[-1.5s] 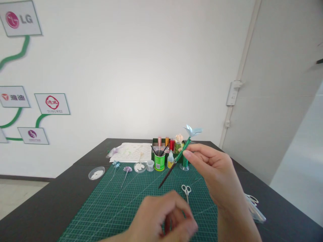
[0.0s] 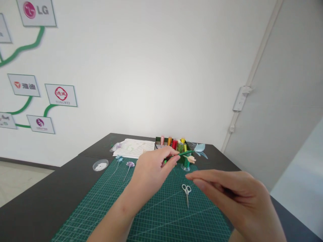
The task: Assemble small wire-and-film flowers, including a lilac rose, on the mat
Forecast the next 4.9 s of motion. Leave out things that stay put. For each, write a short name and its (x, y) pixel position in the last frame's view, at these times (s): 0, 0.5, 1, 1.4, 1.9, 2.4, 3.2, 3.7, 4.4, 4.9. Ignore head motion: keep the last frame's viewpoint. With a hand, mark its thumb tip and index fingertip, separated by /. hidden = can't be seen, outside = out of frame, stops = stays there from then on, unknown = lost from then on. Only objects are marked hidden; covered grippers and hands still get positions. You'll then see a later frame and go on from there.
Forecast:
blue and peach flower sprig on a green-wrapped stick: (184, 154) (193, 173) (196, 181) (197, 180) (186, 155) (179, 146) (179, 143) (176, 144) (181, 145) (175, 139)
left hand: (176, 156)/(179, 159) (187, 174)/(185, 175) (187, 178)/(184, 181) (187, 177)/(186, 180) (177, 158)/(180, 154) (175, 152)/(177, 151) (175, 149)/(174, 142) (165, 144)/(172, 130) (172, 146)/(182, 157) (168, 141)/(169, 155)
right hand: (191, 179)/(183, 181) (201, 160)/(195, 154) (197, 159)/(190, 157) (197, 154)/(190, 155) (188, 162)/(183, 167) (207, 138)/(205, 140) (174, 146)/(173, 152) (174, 148)/(171, 148) (175, 148)/(173, 151) (181, 155)/(172, 154)

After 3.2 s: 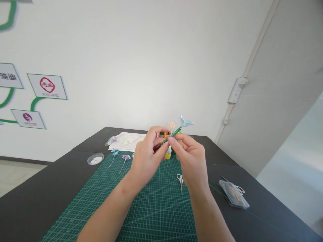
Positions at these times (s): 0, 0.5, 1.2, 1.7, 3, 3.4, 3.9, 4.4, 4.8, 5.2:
blue and peach flower sprig on a green-wrapped stick: (173, 134) (171, 136) (175, 136) (170, 130) (191, 166) (192, 167) (189, 154) (164, 129) (148, 120) (132, 114)
left hand: (169, 141)/(168, 134) (159, 136)/(166, 121) (166, 137)/(176, 148) (162, 133)/(163, 147) (184, 166)/(181, 165) (182, 165)/(180, 166) (179, 156)/(179, 152) (161, 135)/(164, 134) (150, 126)/(147, 124) (136, 120)/(133, 119)
right hand: (168, 137)/(167, 143) (168, 139)/(166, 139) (169, 140)/(167, 143) (175, 146)/(166, 145) (238, 145)/(189, 144) (233, 135)/(185, 143) (221, 131)/(185, 143) (216, 135)/(188, 144) (174, 157)/(168, 147) (177, 155)/(169, 147)

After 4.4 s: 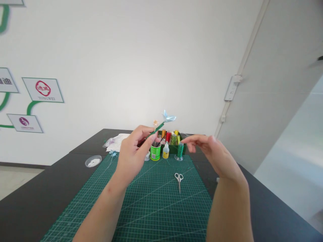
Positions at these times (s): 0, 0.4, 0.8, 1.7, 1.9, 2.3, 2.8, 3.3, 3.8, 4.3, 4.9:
blue and peach flower sprig on a green-wrapped stick: (157, 128) (141, 120) (125, 115) (116, 113) (124, 115) (134, 118) (154, 126) (163, 133) (170, 146) (179, 177) (178, 158)
left hand: (154, 135)/(158, 134) (143, 127)/(140, 125) (129, 121)/(126, 120) (120, 119)/(116, 118) (127, 121)/(124, 120) (137, 125)/(134, 123) (152, 133)/(154, 132) (160, 139)/(164, 137) (163, 150)/(162, 153) (168, 175)/(169, 179) (167, 157)/(168, 158)
right hand: (207, 132)/(181, 143) (168, 156)/(163, 147) (170, 154)/(163, 146) (164, 142)/(151, 146) (162, 149)/(152, 157) (147, 161)/(133, 177) (177, 147)/(163, 135) (163, 143)/(160, 141) (173, 154)/(168, 160) (181, 139)/(175, 138) (176, 135)/(173, 137)

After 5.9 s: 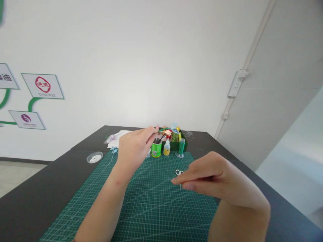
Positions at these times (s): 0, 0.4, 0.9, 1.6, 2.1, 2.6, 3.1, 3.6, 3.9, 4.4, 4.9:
blue and peach flower sprig on a green-wrapped stick: (164, 130) (177, 147) (190, 164) (160, 125) (162, 125) (165, 127) (173, 135) (188, 166) (188, 158) (165, 128) (166, 130)
left hand: (154, 133)/(157, 132) (168, 146)/(167, 149) (180, 160)/(180, 164) (158, 130)/(159, 125) (160, 131)/(161, 129) (163, 134)/(164, 131) (166, 140)/(170, 139) (180, 166)/(184, 167) (180, 160)/(183, 160) (162, 134)/(164, 129) (161, 134)/(165, 132)
right hand: (182, 188)/(169, 185) (202, 155)/(199, 149) (196, 134)/(191, 128) (170, 145)/(165, 146) (200, 123)/(199, 125) (169, 131)/(161, 128) (180, 151)/(166, 151) (191, 138)/(184, 138) (186, 135)/(182, 135) (181, 165)/(175, 165) (186, 196)/(173, 197)

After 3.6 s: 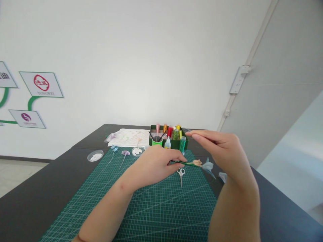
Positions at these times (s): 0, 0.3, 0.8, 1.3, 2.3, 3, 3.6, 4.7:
blue and peach flower sprig on a green-wrapped stick: (190, 164) (190, 156) (166, 126) (167, 127) (198, 173) (199, 179) (198, 184) (182, 155)
left hand: (182, 164)/(186, 165) (181, 158)/(184, 158) (162, 131)/(165, 127) (162, 132)/(166, 129) (190, 174)/(194, 175) (186, 178)/(186, 177) (188, 184)/(186, 183) (168, 155)/(168, 158)
right hand: (193, 135)/(185, 135) (188, 133)/(183, 133) (182, 163)/(176, 163) (188, 195)/(174, 195) (232, 135)/(216, 131) (191, 126)/(185, 123) (189, 124)/(184, 120) (177, 123)/(172, 121)

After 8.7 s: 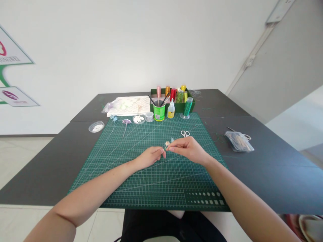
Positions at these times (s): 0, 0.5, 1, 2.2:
blue and peach flower sprig on a green-wrapped stick: (166, 147) (172, 161) stops
left hand: (165, 149)/(164, 158) (171, 163)/(169, 175) (171, 164)/(170, 177) (170, 163)/(172, 167)
right hand: (168, 149)/(165, 153) (169, 141)/(165, 139) (168, 141)/(164, 141) (169, 144)/(165, 143)

